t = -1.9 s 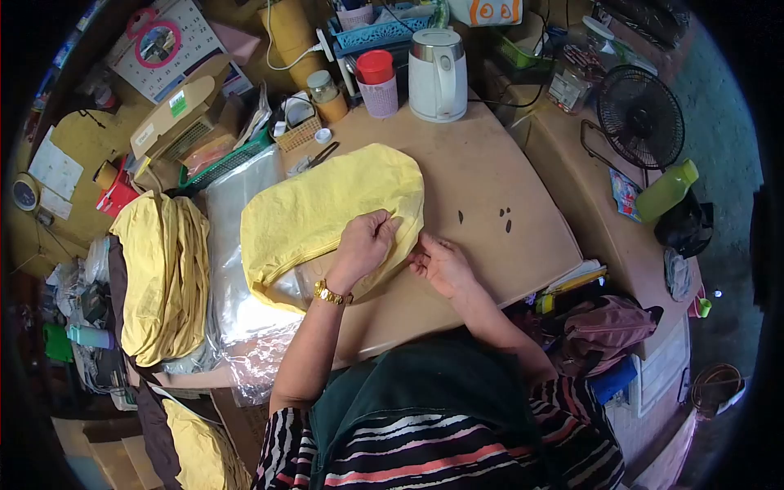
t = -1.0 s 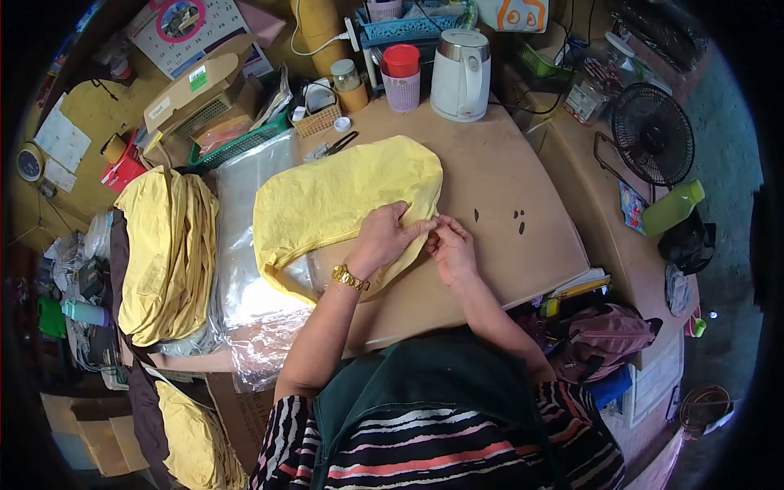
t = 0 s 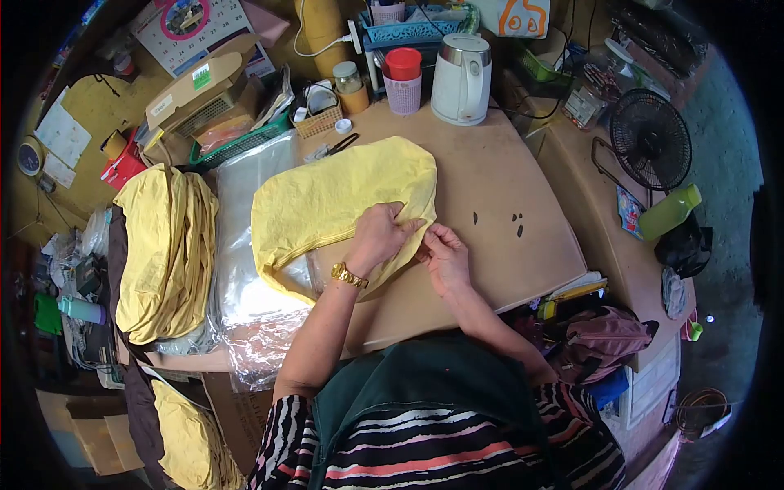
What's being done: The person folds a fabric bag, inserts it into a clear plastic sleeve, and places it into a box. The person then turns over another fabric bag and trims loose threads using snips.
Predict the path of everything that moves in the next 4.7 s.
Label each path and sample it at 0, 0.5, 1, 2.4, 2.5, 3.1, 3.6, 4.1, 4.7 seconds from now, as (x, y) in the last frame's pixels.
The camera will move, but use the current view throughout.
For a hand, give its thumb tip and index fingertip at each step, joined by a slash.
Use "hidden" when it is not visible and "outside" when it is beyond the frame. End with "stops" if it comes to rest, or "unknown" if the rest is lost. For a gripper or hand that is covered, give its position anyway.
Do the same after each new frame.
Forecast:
left hand: (421, 225)/(400, 225) (419, 222)/(402, 224) (418, 224)/(388, 225) (417, 219)/(407, 223) (420, 221)/(410, 225) (416, 254)/(397, 244) (415, 232)/(398, 234) (411, 222)/(402, 236) (418, 230)/(395, 230)
right hand: (429, 230)/(426, 228) (423, 233)/(421, 233) (422, 227)/(421, 229) (428, 233)/(420, 230) (427, 229)/(418, 228) (427, 225)/(431, 230) (422, 236)/(422, 235) (425, 232)/(422, 234) (418, 238)/(413, 242)

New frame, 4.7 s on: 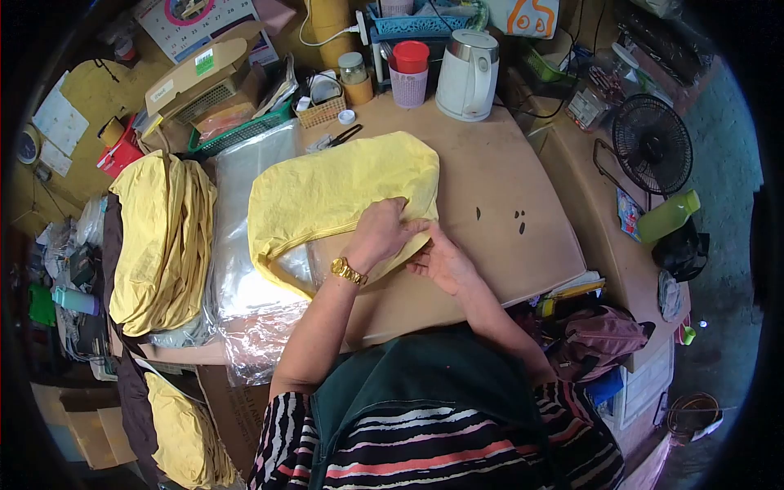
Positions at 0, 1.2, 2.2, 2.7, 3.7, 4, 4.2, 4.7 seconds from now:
yellow fabric shoulder bag: (341, 191) (369, 174) (367, 185) (356, 189) (369, 191) stops
left hand: (423, 223)/(399, 223) (397, 253)/(374, 255) (385, 241)/(375, 241) (320, 245)/(334, 229) (353, 258)/(369, 241) (363, 259)/(369, 241) (371, 260)/(375, 242) (369, 259)/(374, 235)
right hand: (422, 231)/(417, 235) (423, 211)/(416, 203) (379, 263)/(386, 251) (387, 238)/(391, 240) (353, 234)/(365, 228) (344, 250)/(353, 239) (346, 240)/(353, 234) (357, 221)/(365, 221)

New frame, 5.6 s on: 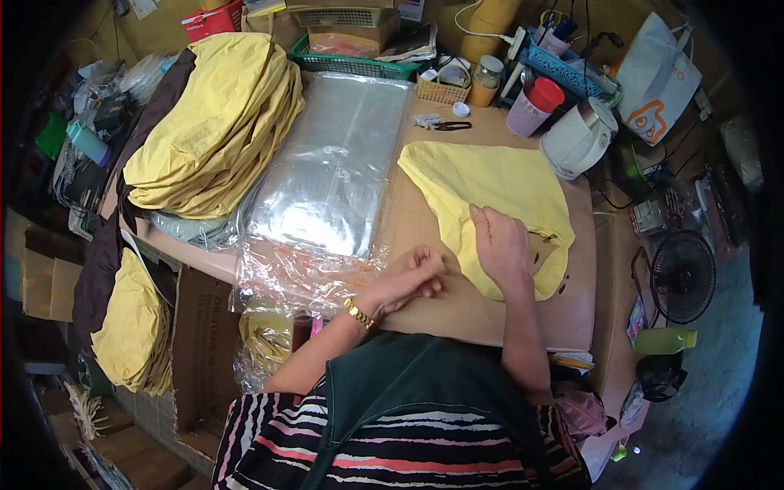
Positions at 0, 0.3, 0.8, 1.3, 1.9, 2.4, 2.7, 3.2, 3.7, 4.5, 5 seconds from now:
yellow fabric shoulder bag: (490, 194) (489, 194) (496, 190) (486, 191) (485, 198) (484, 194) (485, 198) (482, 198) (491, 197) (460, 210) (471, 206)
left hand: (444, 258)/(440, 270) (423, 206)/(431, 219) (221, 204)/(227, 161) (424, 222)/(446, 219) (436, 249)/(446, 238) (435, 250)/(445, 245) (443, 250)/(452, 240) (449, 253)/(458, 240) (396, 241)/(415, 245) (336, 208)/(355, 194) (413, 263)/(414, 227)
right hand: (474, 208)/(482, 230) (474, 209)/(489, 233) (489, 205)/(500, 231) (455, 245)/(469, 238) (447, 239)/(451, 236) (463, 224)/(465, 225) (452, 241)/(455, 240) (461, 235)/(461, 234) (485, 222)/(491, 236) (513, 297)/(523, 289) (504, 294)/(509, 289)

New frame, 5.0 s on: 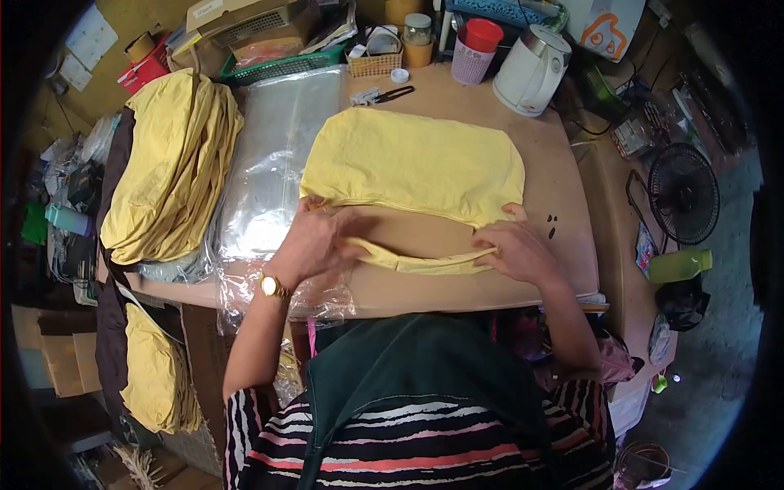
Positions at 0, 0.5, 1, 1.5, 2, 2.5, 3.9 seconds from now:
yellow fabric shoulder bag: (414, 171) (424, 205) (427, 213) (445, 138) (431, 189) (411, 203) (424, 214)
left hand: (367, 247)/(356, 211) (351, 148)/(342, 134) (356, 156)/(347, 161) (321, 198)/(304, 189) (338, 237)/(340, 228) (335, 254)/(334, 251) (393, 224)/(361, 180)
right hand: (478, 255)/(484, 249) (500, 163)/(502, 155) (501, 162)/(501, 165) (563, 216)/(566, 212) (520, 235)/(519, 232) (543, 248)/(540, 245) (463, 244)/(473, 202)

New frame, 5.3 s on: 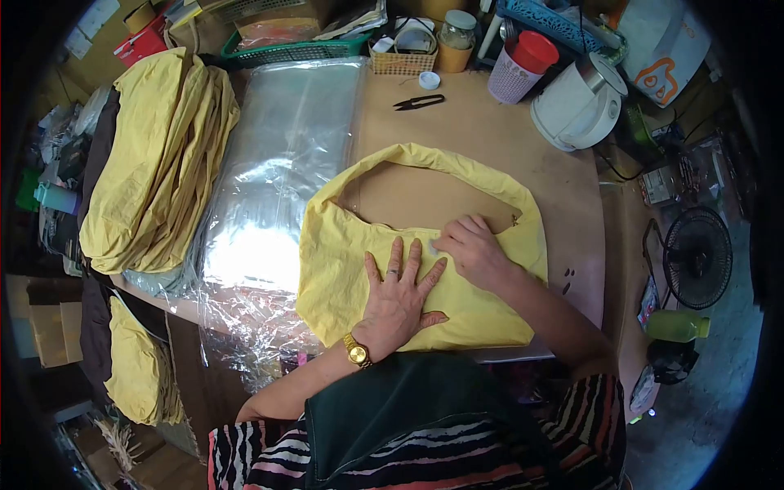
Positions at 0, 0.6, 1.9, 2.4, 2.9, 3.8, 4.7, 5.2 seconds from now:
small grey cloth scrap: (435, 246) (441, 241) (434, 236) (416, 143) (398, 131) hidden hidden hidden
clear plastic sleeve: (258, 245) (258, 245) (258, 245) (258, 245) (258, 245) (248, 249) (247, 265) (243, 254)
left hand: (444, 317)/(443, 260) (445, 317)/(443, 261) (443, 316)/(441, 261) (454, 301)/(442, 250) (371, 315)/(356, 253) (244, 305)/(234, 278) (220, 342)/(228, 339) (248, 255)/(229, 228)
right hand: (450, 251)/(440, 246) (454, 250)/(449, 246) (447, 243)/(441, 242) (428, 148)/(421, 136) (483, 257)/(505, 223) (235, 294)/(237, 292) (245, 333)/(250, 325) (206, 383)/(195, 382)

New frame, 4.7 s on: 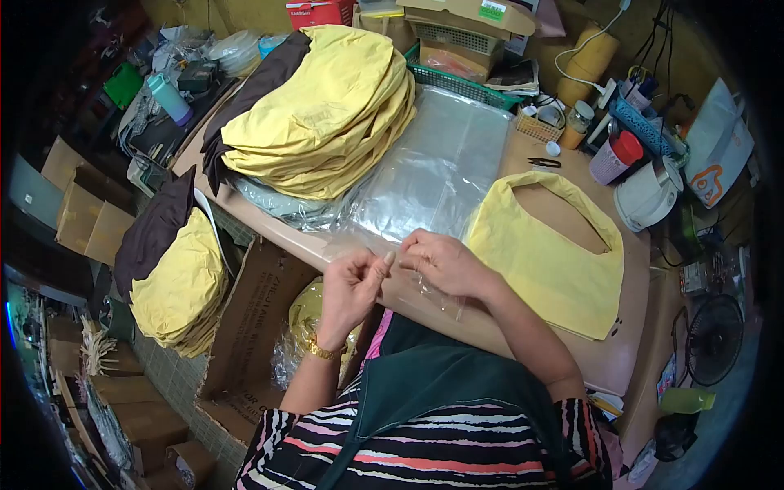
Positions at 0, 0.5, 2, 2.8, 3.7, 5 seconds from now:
clear plastic sleeve: (404, 223) (414, 210) (410, 206) (413, 212) (429, 232) (471, 280)
left hand: (389, 260)/(386, 265) (430, 209)/(427, 182) (361, 225)/(364, 219) (387, 267)/(374, 290) (513, 289)/(518, 260) (501, 257)/(488, 233)
right hand: (406, 265)/(408, 263) (388, 277)/(383, 269) (387, 230)/(398, 189) (382, 236)/(378, 190) (519, 246)/(513, 248) (555, 259)/(569, 247)

